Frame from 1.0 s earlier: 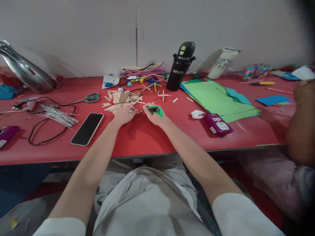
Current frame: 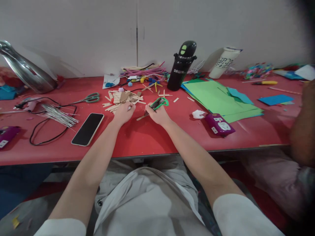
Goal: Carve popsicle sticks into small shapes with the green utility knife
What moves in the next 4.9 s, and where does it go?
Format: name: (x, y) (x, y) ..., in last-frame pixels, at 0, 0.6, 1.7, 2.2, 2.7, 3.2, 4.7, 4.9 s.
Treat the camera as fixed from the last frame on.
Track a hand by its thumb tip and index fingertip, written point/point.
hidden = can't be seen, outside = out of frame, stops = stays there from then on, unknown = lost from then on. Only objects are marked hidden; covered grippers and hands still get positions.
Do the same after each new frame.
green utility knife: (156, 104) (151, 110) (155, 105) (153, 108) (154, 106) (153, 109) stops
wooden popsicle stick: (142, 117) (136, 114) (140, 118) (139, 114) (140, 116) (138, 113) stops
left hand: (134, 106)/(133, 109) (134, 105)/(134, 108) (134, 106)/(134, 109) (136, 109)/(134, 111) (136, 113)/(134, 113) (134, 106)/(133, 111) stops

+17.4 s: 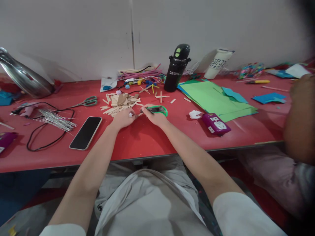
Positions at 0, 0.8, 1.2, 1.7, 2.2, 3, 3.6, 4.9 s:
green utility knife: (154, 109) (152, 111) (149, 112) (155, 108) (153, 110) (150, 111) (146, 112) (153, 109)

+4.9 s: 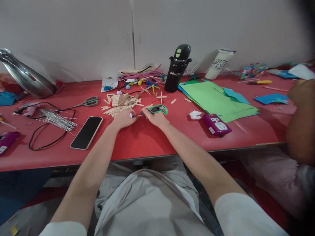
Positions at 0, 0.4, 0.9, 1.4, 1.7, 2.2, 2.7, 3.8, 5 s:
green utility knife: (154, 109) (154, 110) (153, 110) (151, 113) (150, 113) (150, 114) (150, 113) (152, 115) (167, 99)
wooden popsicle stick: (139, 116) (139, 115) (138, 116) (137, 117) (137, 116) (136, 116) (136, 116) (137, 112) (137, 109)
right hand: (143, 109)/(141, 112) (144, 108)/(142, 112) (142, 108)/(142, 113) (139, 111)/(139, 116) (139, 112)/(140, 116) (139, 112)/(138, 116) (139, 113)/(138, 116) (140, 114)/(139, 116) (157, 90)/(160, 99)

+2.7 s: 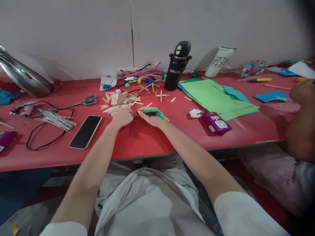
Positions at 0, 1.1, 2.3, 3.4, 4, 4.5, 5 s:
green utility knife: (149, 112) (151, 114) (167, 97) (152, 104) (149, 110) stops
wooden popsicle stick: (135, 115) (136, 111) (137, 108) (135, 103) stops
left hand: (134, 116)/(133, 117) (131, 115)/(132, 116) (133, 113)/(134, 115) (133, 106)/(131, 112) (131, 109)/(131, 117) stops
right hand: (139, 111)/(138, 115) (139, 113)/(138, 115) (157, 88)/(159, 97) (154, 105)/(153, 104) (151, 115)/(146, 109) stops

